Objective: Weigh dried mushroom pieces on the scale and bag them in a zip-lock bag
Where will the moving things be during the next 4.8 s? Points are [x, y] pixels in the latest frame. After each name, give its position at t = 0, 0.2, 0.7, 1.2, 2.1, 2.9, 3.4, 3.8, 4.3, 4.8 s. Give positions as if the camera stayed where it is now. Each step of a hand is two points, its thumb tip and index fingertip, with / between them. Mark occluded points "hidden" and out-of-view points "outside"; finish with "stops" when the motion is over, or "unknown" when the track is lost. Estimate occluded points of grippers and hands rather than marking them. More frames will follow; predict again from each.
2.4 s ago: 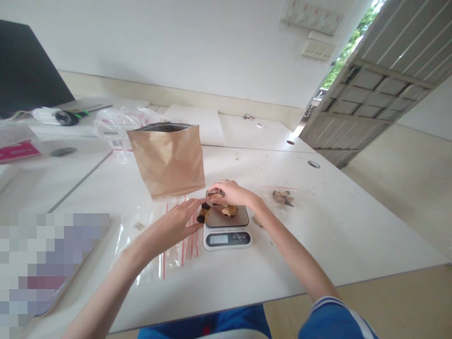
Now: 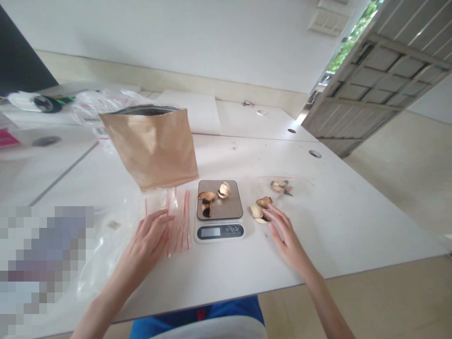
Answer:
clear zip-lock bag with red seal: hidden hidden hidden hidden hidden [173, 227] [155, 230] [163, 220] [171, 218] [177, 201]
pale oval dried mushroom piece: [256, 212] [255, 212] [248, 207] [223, 204] stops
left hand: [167, 229]/[175, 219] [165, 233]/[173, 221] [165, 233]/[173, 220] [165, 232]/[173, 221] [165, 233]/[172, 220] [125, 235]/[137, 228] [140, 230]/[139, 228] [164, 221]/[161, 218] [138, 197]/[137, 214] [158, 188]/[161, 195]
right hand: [269, 224]/[263, 209] [262, 229]/[258, 215] [248, 215]/[244, 206] [229, 211]/[224, 198] [268, 221]/[264, 208] [183, 261]/[180, 248] [168, 237]/[161, 227] [178, 222]/[169, 227] [216, 210]/[209, 208] [228, 206]/[230, 201]

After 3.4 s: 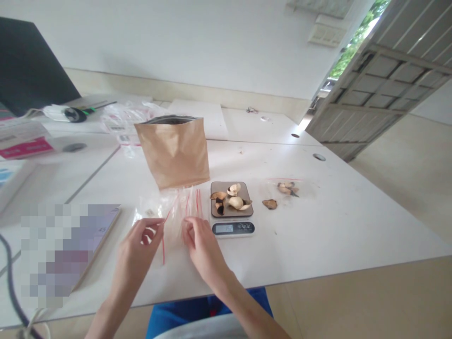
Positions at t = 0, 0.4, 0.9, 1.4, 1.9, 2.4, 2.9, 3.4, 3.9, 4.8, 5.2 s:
clear zip-lock bag with red seal: [177, 224] [186, 214] [195, 211] [194, 199] [194, 198] [190, 193] [195, 197] [196, 199] [198, 201] [202, 206] [193, 203]
pale oval dried mushroom piece: [237, 202] [237, 202] [237, 202] [238, 201] [212, 184] [195, 202] hidden hidden hidden hidden hidden
round cream dried mushroom piece: [234, 189] [234, 189] [234, 189] [234, 189] [233, 189] [233, 188] [200, 177] [199, 188] [199, 197] [200, 200] [190, 199]
tan and black dried mushroom piece: [219, 201] [219, 201] [219, 201] [219, 201] [219, 201] [219, 201] [219, 201] [218, 200] [218, 187] [229, 174] [200, 212]
left hand: [166, 224]/[162, 223] [188, 215]/[183, 213] [170, 192]/[169, 206] [178, 187]/[181, 194] [182, 186]/[186, 193] [172, 185]/[178, 191] [179, 184]/[181, 193] unknown
right hand: [188, 231]/[181, 222] [200, 216]/[191, 221] [233, 205]/[224, 205] [240, 204]/[242, 200] [219, 169]/[213, 170] [229, 190]/[226, 187] [206, 175]/[202, 168] [217, 209]/[218, 202] [230, 180]/[227, 170] [239, 170]/[231, 163] [234, 187]/[226, 183]

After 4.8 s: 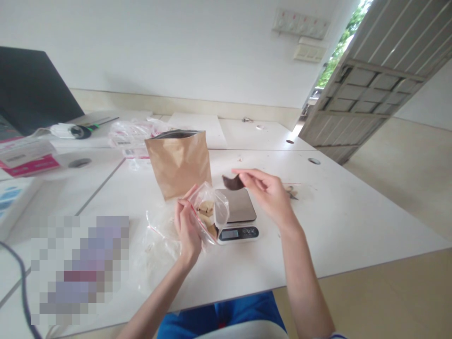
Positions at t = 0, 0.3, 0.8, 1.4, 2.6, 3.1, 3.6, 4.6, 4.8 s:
clear zip-lock bag with red seal: [208, 213] [200, 211] [207, 218] [223, 232] [231, 241] [231, 238] [229, 233] [223, 237] [228, 236]
tan and black dried mushroom piece: [232, 182] [206, 219] hidden hidden hidden hidden hidden hidden hidden
left hand: [189, 202]/[190, 209] [179, 201]/[182, 210] [189, 217]/[200, 212] [195, 217]/[196, 222] [197, 228]/[202, 231] [200, 224]/[205, 226] [201, 226]/[197, 230] [201, 225]/[199, 222] [206, 228]/[204, 226]
right hand: [242, 177]/[234, 172] [239, 193]/[229, 189] [211, 246]/[218, 217] [258, 210]/[239, 215] [266, 212]/[258, 222] [261, 215]/[256, 217] [257, 217]/[255, 219] [245, 221]/[240, 223] [249, 219]/[243, 219]

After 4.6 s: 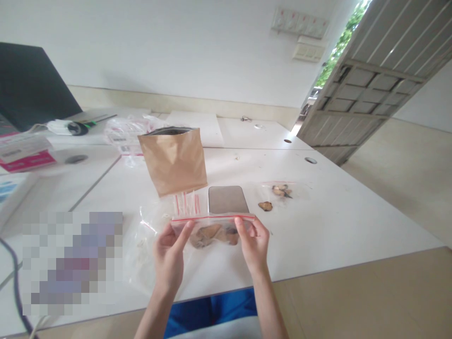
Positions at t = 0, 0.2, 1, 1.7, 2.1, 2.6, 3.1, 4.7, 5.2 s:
brown kraft paper pouch: [174, 161] [174, 161] [174, 161] [174, 161] [174, 161] [174, 161] [174, 161] [184, 184] [194, 187]
clear zip-lock bag with red seal: [214, 233] [218, 231] [217, 236] [215, 231] [214, 232] [216, 228] [248, 225] [291, 199] [291, 199]
left hand: [192, 220]/[191, 217] [197, 223]/[196, 221] [201, 224]/[201, 225] [208, 219]/[207, 220] [211, 222]/[209, 224] [211, 217]/[209, 218] [201, 196]/[224, 195] [166, 167]/[183, 172] unknown
right hand: [236, 217]/[231, 219] [240, 215]/[235, 215] [229, 221]/[227, 223] [223, 217]/[220, 219] [221, 220]/[216, 220] [219, 216]/[217, 221] [278, 195]/[254, 192] [221, 184]/[207, 185] unknown

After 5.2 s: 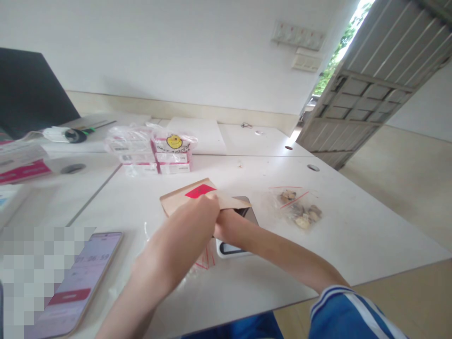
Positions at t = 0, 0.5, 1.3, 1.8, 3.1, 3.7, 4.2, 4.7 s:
brown kraft paper pouch: [203, 199] [213, 203] [213, 203] hidden [185, 181] stops
handful of dried mushroom pieces: hidden hidden [231, 209] [239, 207] [235, 217] stops
small dark dried mushroom piece: hidden hidden hidden hidden [208, 200] [208, 200] [228, 192] [246, 219]

